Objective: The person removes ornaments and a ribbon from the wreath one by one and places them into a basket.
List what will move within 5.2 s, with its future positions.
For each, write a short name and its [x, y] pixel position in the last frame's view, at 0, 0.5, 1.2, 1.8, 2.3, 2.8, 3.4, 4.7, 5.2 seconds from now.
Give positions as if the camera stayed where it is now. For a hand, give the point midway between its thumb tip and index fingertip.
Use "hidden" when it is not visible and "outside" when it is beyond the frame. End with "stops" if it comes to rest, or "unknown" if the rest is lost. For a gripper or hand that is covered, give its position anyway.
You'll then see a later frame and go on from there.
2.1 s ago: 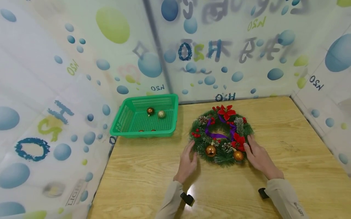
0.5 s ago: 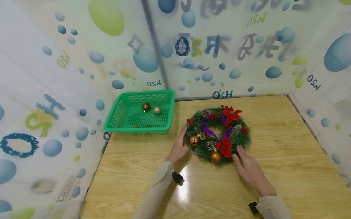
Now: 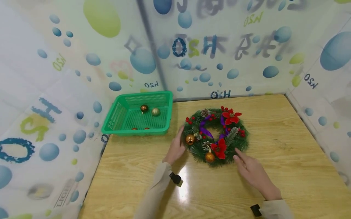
shiny copper ball ornament: [190, 140] [190, 140] [190, 140] [188, 134] [188, 130] [187, 129] [187, 128] [198, 119] [189, 116]
matte orange ball ornament: [210, 158] [210, 157] [210, 157] [204, 153] [201, 150] [199, 149] stops
purple ribbon: [207, 132] [207, 132] [206, 131] [205, 129] [205, 127] stops
left hand: [180, 136] [186, 154] [190, 155] [188, 147] [188, 143] [186, 141] [184, 128] [195, 119] [186, 116]
right hand: [233, 151] [247, 131] [242, 129] [241, 133] [241, 137] [240, 139] [243, 132] stops

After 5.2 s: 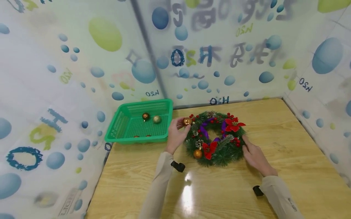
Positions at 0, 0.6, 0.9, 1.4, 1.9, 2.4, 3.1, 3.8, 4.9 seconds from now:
shiny copper ball ornament: [186, 122] [165, 121] [155, 119] [143, 120] [141, 120] [135, 122] [143, 130] stops
left hand: [185, 122] [167, 119] [157, 118] [145, 119] [141, 120] [134, 120] [147, 117] [172, 130] [183, 138]

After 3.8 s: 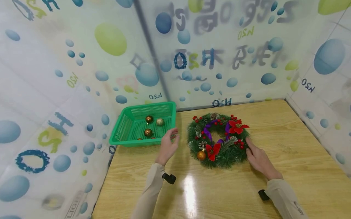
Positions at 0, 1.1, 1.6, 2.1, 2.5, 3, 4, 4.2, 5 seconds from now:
matte orange ball ornament: [201, 155] [200, 155] [196, 153] [194, 151] [193, 150] [192, 150] [191, 144] [190, 144] [191, 139]
left hand: [176, 132] [187, 139] [186, 136] [187, 133] [183, 135] [185, 146] [185, 140] [187, 141] [189, 138]
right hand: [243, 142] [244, 143] [243, 148] [242, 152] [247, 149] [247, 136] [247, 144] stops

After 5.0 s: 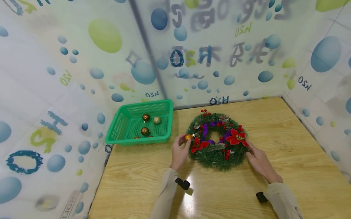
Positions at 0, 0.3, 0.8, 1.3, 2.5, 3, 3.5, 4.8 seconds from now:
matte orange ball ornament: [188, 137] [188, 134] [177, 127] [158, 122] [143, 121] [162, 124] stops
left hand: [186, 137] [186, 133] [175, 126] [156, 121] [140, 121] [143, 121] [161, 127] [189, 144]

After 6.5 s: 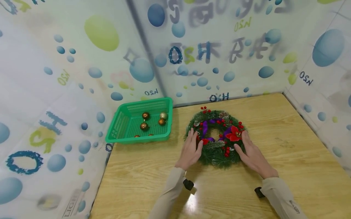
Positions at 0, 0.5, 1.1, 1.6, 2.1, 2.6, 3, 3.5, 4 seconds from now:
purple ribbon: [205, 127] [205, 127] [205, 127] [205, 127] [205, 131] [208, 126] [210, 120] [190, 124] hidden
left hand: [197, 136] [200, 133] [202, 133] [201, 132] [201, 130] [197, 126] [189, 119] [173, 111] unknown

